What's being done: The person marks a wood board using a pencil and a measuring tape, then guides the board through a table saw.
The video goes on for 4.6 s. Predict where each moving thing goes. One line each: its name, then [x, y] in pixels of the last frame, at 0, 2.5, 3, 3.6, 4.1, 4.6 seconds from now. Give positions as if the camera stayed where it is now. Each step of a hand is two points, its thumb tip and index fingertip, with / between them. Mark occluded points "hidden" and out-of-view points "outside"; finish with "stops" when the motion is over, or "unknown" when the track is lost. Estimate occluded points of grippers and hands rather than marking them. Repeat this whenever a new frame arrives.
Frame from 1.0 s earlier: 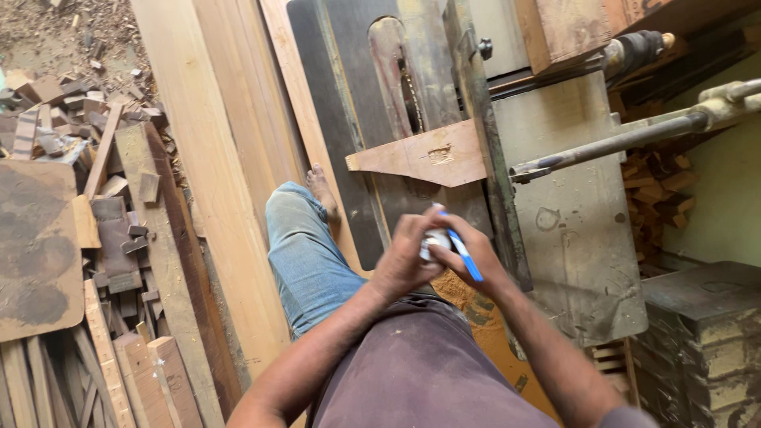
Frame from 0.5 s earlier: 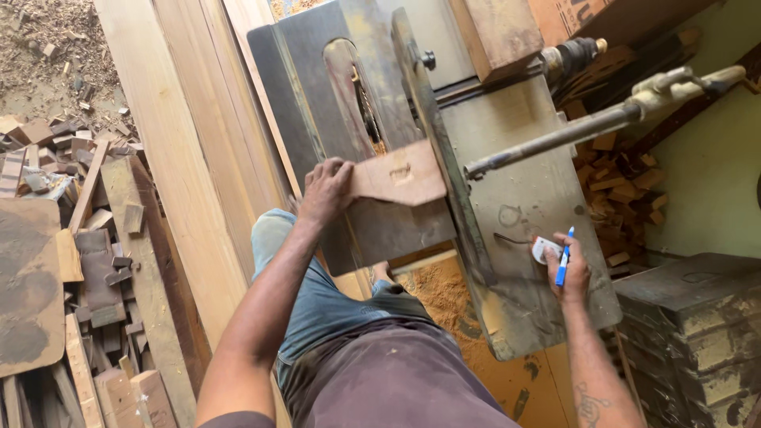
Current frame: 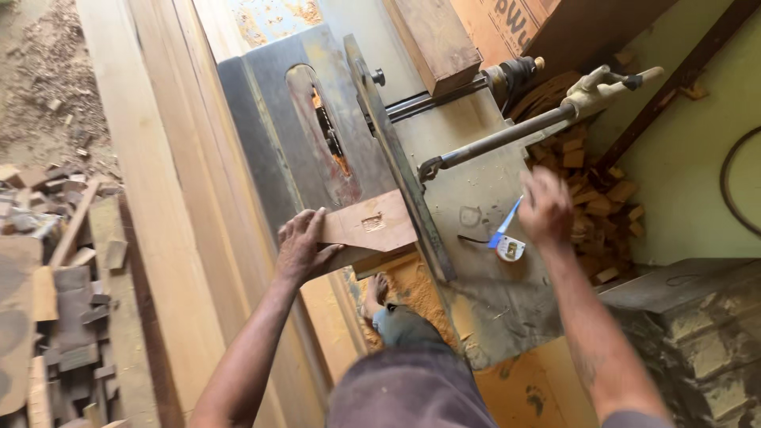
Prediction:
tapered wood board with a mortise: [366, 225] [371, 288] [359, 199] [358, 185] [354, 174] [350, 163]
left hand: [339, 251]/[321, 211] [365, 326]/[323, 306] [342, 225]/[316, 186] [339, 212]/[314, 177] [336, 200]/[310, 165] [332, 188]/[306, 152]
right hand: [524, 189]/[522, 176] outside [389, 235]/[389, 215] [387, 206]/[387, 193] [386, 197]/[381, 179] [384, 187]/[374, 166]

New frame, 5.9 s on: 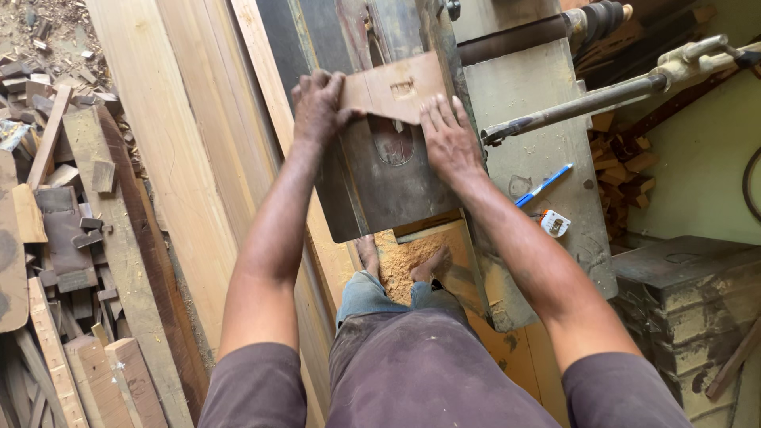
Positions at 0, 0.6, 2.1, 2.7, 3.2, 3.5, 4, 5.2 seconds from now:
tapered wood board with a mortise: [392, 90] [396, 196] [389, 184] stops
white and orange tape measure: [554, 224] [554, 224] [343, 212] [346, 212] [347, 214] [332, 160] stops
metal saw fence with adjusting rod: [461, 107] [461, 107] [461, 107] [461, 107] [461, 107] [461, 107] [461, 107] [461, 131]
left hand: [371, 115]/[348, 71] [349, 206]/[349, 202] [360, 209]/[350, 210] [355, 211]/[349, 209] [360, 212]/[351, 207] [356, 156]/[339, 142] [483, 198]/[451, 165] [490, 191]/[453, 157]
right hand: [434, 126]/[422, 99] [562, 210]/[574, 187] [432, 191]/[442, 189] [462, 209]/[464, 207] [512, 206]/[514, 204] [637, 141]/[653, 132] [733, 0]/[720, 7] unknown

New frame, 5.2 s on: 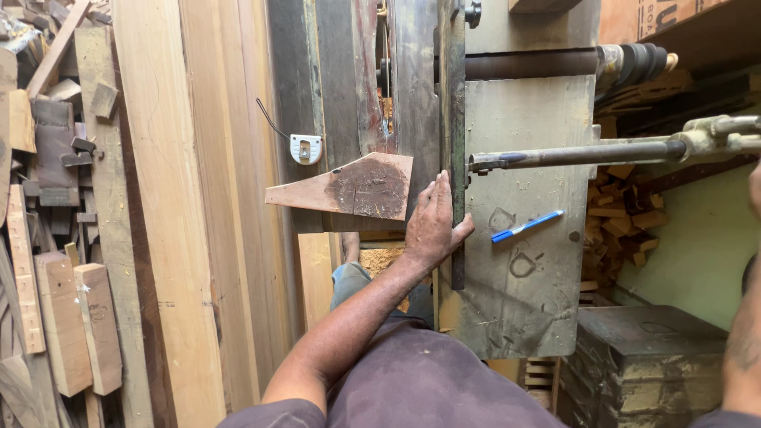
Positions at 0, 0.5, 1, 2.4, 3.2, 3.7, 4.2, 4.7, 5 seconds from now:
tapered wood board with a mortise: [352, 188] [352, 188] [352, 188] [371, 179] [393, 150] [392, 117] [391, 94] [394, 206] [371, 164]
white and orange tape measure: [306, 149] [306, 149] [306, 149] [498, 292] [492, 294] stops
left hand: [469, 218]/[441, 174] [316, 177]/[304, 155] [244, 215]/[234, 199] [332, 212]/[330, 181] [361, 165]/[352, 134] [360, 132]/[348, 101] [362, 109]/[350, 75] [344, 222]/[343, 205] [340, 221]/[327, 175]

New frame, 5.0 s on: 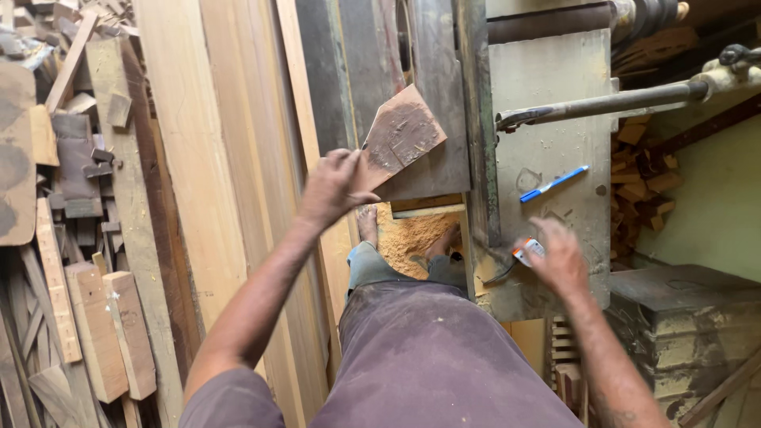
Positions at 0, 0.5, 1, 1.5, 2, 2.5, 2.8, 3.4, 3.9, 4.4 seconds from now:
tapered wood board with a mortise: [396, 137] [410, 151] stops
white and orange tape measure: [528, 251] [532, 252] [379, 217] [359, 183] [359, 181] [344, 138] [339, 126] stops
metal saw fence with adjusting rod: [479, 113] [479, 113] [479, 113] [479, 113] [479, 113] [479, 113] [479, 113] [475, 99] stops
left hand: [370, 195]/[354, 151] [432, 242]/[434, 194] [391, 215]/[390, 202] [371, 178]/[365, 178] [373, 180]/[365, 180] [369, 144]/[352, 118] [427, 147]/[413, 125] [545, 127]/[532, 125] stops
right hand: [520, 241]/[535, 216] [507, 252]/[522, 232] [458, 202]/[458, 193] [489, 193]/[492, 180] [500, 203]/[497, 194] [668, 126]/[676, 117] outside/[734, 48] [738, 40]/[740, 41] [729, 58]/[736, 41] [726, 64]/[729, 44]

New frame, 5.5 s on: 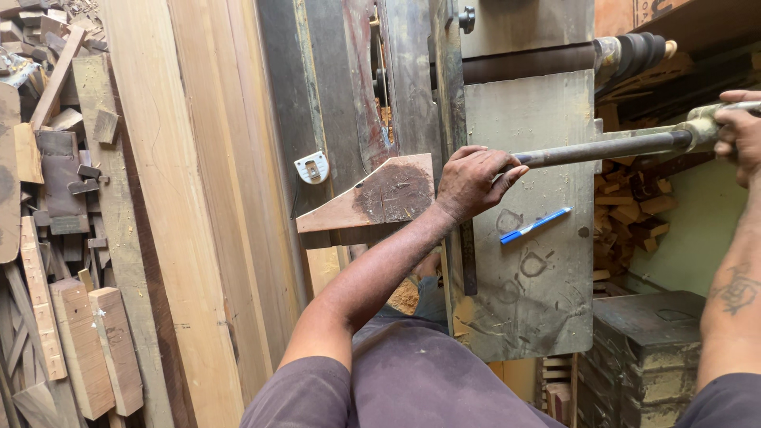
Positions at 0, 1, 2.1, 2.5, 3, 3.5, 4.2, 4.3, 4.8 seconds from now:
tapered wood board with a mortise: [376, 195] [376, 195] [436, 257] [302, 189] [391, 207] [401, 200] [399, 181] [398, 174] [399, 150]
white and orange tape measure: [312, 168] [312, 168] [312, 168] [416, 234] [536, 310] [532, 296] stops
metal saw fence with adjusting rod: [455, 138] [469, 149] [428, 167] stops
left hand: [524, 171]/[513, 169] [489, 188]/[483, 170] [363, 251]/[364, 198] [275, 237]/[259, 174] [347, 226]/[348, 185] [351, 218]/[348, 191] [366, 218]/[354, 177] [366, 211]/[354, 172] [363, 191]/[352, 150]
right hand: [714, 103]/[719, 86] [743, 61]/[750, 43] [470, 237]/[419, 242] [353, 196]/[339, 183] [516, 305]/[544, 293] [474, 274]/[485, 262] [444, 208]/[437, 188] [444, 201]/[437, 179] [440, 175]/[433, 156]

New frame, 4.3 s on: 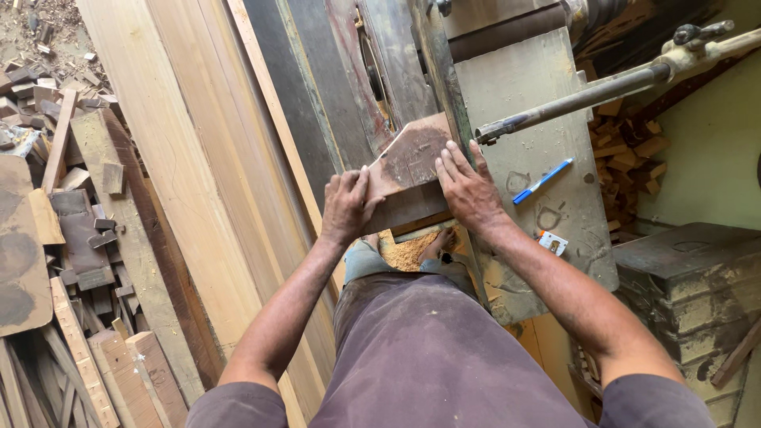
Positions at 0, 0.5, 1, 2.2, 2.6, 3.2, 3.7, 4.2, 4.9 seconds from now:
tapered wood board with a mortise: [405, 159] [403, 137] [398, 124] [391, 95] [403, 141] [396, 201] [389, 167] stops
white and orange tape measure: [553, 244] [553, 244] [553, 244] [553, 244] [553, 244] [545, 247] [462, 239] [398, 236] [362, 201]
left hand: [383, 201]/[365, 166] [376, 182]/[358, 146] [373, 171]/[355, 134] [367, 141]/[345, 101] [377, 188]/[358, 149] [341, 178]/[335, 173] [353, 190]/[349, 151] [417, 245]/[412, 229] [372, 196]/[368, 194]
right hand: [453, 176]/[443, 158] [445, 152]/[435, 136] [440, 138]/[430, 122] [430, 103]/[417, 87] [447, 157]/[433, 142] [531, 253]/[549, 225] [451, 257]/[461, 225] [417, 233]/[413, 220] [423, 217]/[424, 197]

